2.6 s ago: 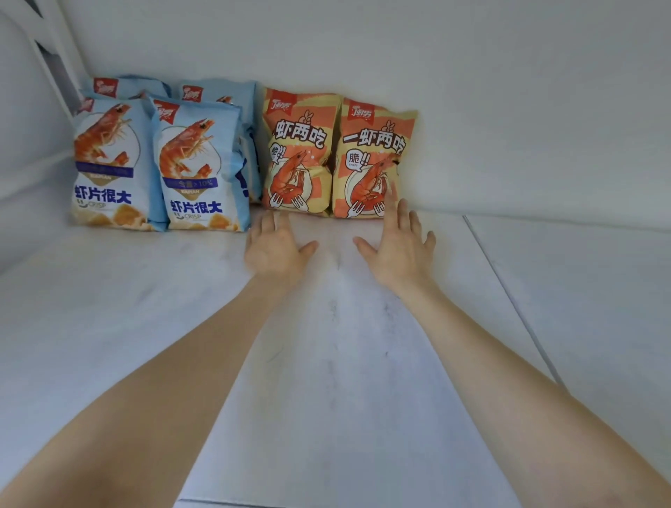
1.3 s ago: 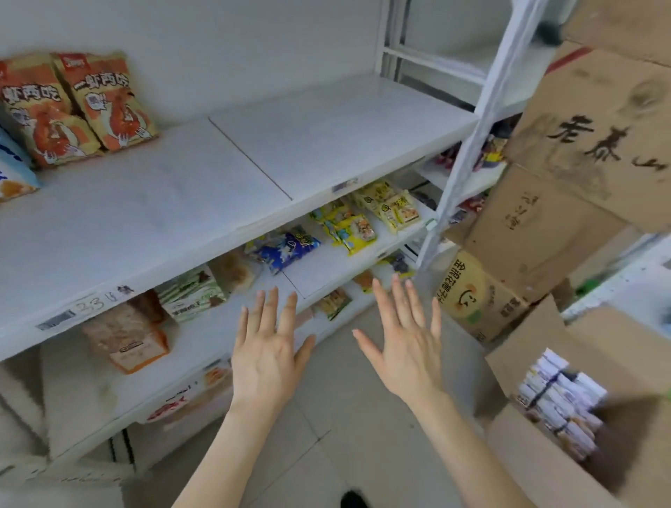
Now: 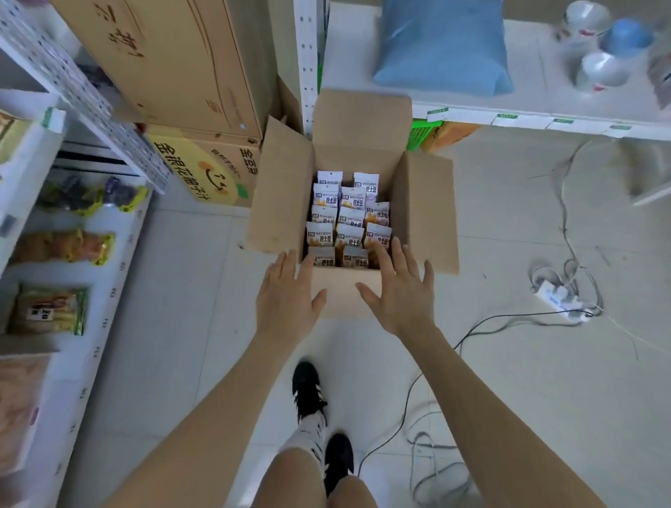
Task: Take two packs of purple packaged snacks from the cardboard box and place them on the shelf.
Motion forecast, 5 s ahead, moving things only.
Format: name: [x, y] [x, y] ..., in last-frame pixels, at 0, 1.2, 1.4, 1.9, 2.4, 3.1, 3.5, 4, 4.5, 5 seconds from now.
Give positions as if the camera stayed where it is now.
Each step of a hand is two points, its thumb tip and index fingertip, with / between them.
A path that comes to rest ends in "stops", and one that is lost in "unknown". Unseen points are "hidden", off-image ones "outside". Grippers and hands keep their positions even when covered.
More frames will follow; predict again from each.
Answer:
purple Watudou snack pack: [326, 196] [326, 196] [326, 196] [327, 199] [329, 186] [335, 178] [318, 193] [199, 253] outside hidden
purple Watudou snack pack: [353, 199] [353, 199] [353, 199] [352, 200] [355, 188] [371, 178] [368, 180] [287, 229] outside hidden
left hand: [325, 282]/[308, 247] [332, 201]/[317, 191] [332, 201]/[313, 193] [332, 203]/[320, 204] [332, 186]/[320, 188] [338, 179]/[326, 177] [319, 196]/[306, 192] [208, 254]/[183, 267] outside unknown
right hand: [359, 280]/[381, 243] [355, 203]/[369, 191] [352, 202]/[368, 193] [349, 202]/[358, 198] [354, 190]/[359, 186] [371, 179]/[377, 175] [368, 183]/[375, 175] [290, 230]/[293, 210] outside unknown

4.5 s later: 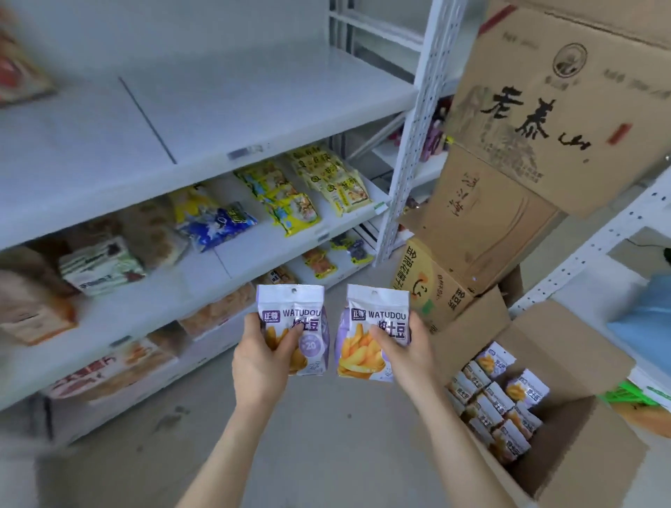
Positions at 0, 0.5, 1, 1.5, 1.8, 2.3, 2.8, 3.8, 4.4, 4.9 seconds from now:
purple Watudou snack pack: [292, 329] [15, 246] outside [27, 76] [42, 68] [54, 51] [64, 53] [61, 51] [44, 40] [44, 40]
purple Watudou snack pack: [373, 333] [159, 233] [94, 103] [96, 66] [98, 58] [101, 44] [108, 44] [101, 41] [75, 23] [75, 23]
left hand: [296, 324]/[273, 333] [43, 236]/[5, 252] outside [30, 74]/[3, 80] [39, 59]/[9, 57] [51, 39]/[26, 43] [59, 40]/[46, 53] [88, 73]/[38, 41] [94, 95]/[54, 74] [130, 140]/[98, 113]
right hand: [372, 330]/[384, 318] [170, 230]/[187, 214] [101, 101]/[120, 95] [98, 64]/[110, 60] [97, 54]/[108, 50] [92, 34]/[105, 32] [99, 33]/[118, 32] [106, 68]/[120, 29] [121, 86]/[123, 50] [155, 127]/[168, 93]

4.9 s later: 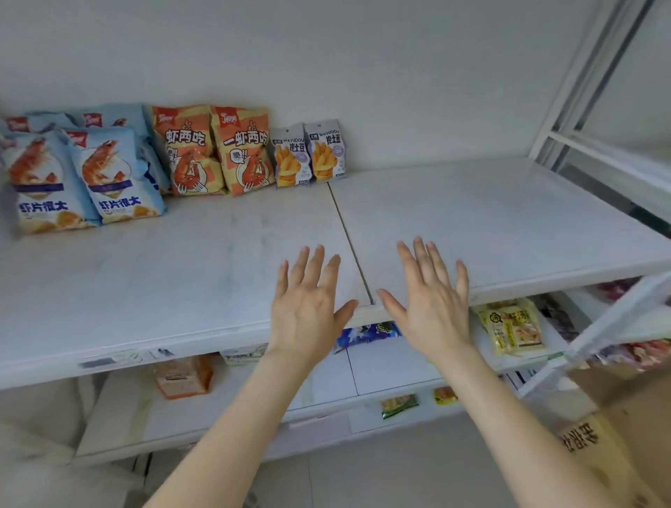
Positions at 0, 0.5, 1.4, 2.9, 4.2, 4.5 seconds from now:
left hand: [355, 299]/[332, 259] outside/[460, 479] outside outside outside outside
right hand: [382, 287]/[403, 246] outside outside outside outside outside

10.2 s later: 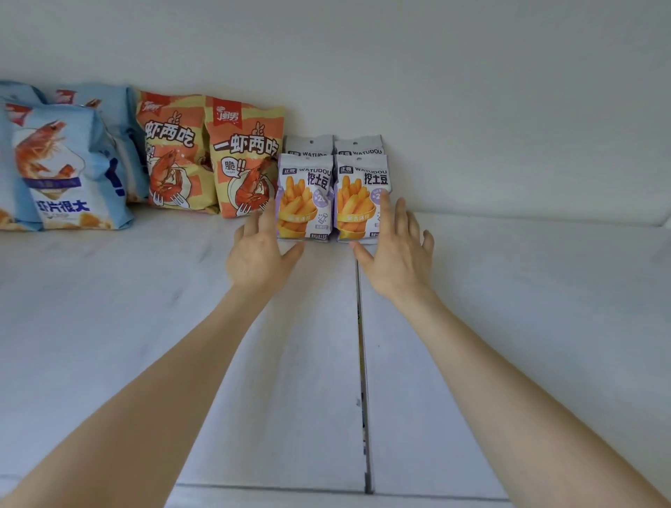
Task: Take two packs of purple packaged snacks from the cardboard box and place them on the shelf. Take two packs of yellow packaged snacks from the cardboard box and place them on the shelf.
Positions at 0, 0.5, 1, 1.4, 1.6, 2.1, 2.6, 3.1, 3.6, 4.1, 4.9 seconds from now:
left hand: [303, 242]/[269, 200] [297, 347]/[265, 280] outside unknown
right hand: [353, 239]/[387, 192] [365, 337]/[404, 274] outside unknown

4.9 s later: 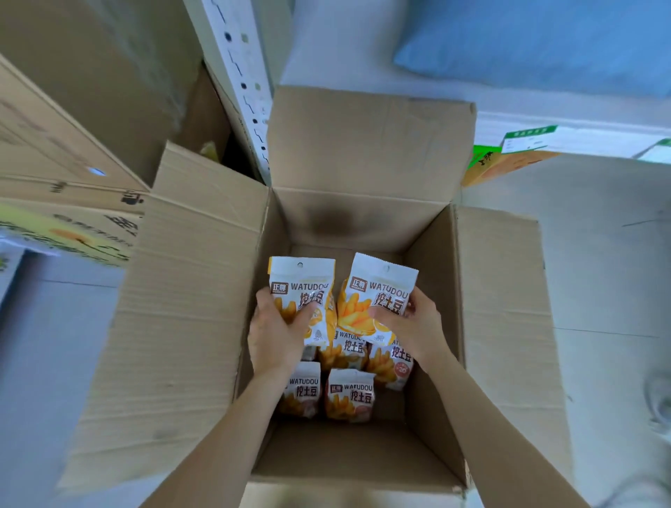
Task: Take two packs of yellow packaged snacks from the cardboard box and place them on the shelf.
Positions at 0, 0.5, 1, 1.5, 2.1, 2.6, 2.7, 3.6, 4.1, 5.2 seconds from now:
yellow Watudou snack pack: [302, 301] [234, 389] hidden hidden hidden hidden hidden hidden hidden hidden
yellow Watudou snack pack: [374, 299] [384, 376] hidden hidden hidden hidden hidden hidden hidden hidden
left hand: [313, 301]/[283, 296] [260, 390]/[211, 364] unknown
right hand: [369, 310]/[380, 293] [374, 381]/[389, 343] unknown

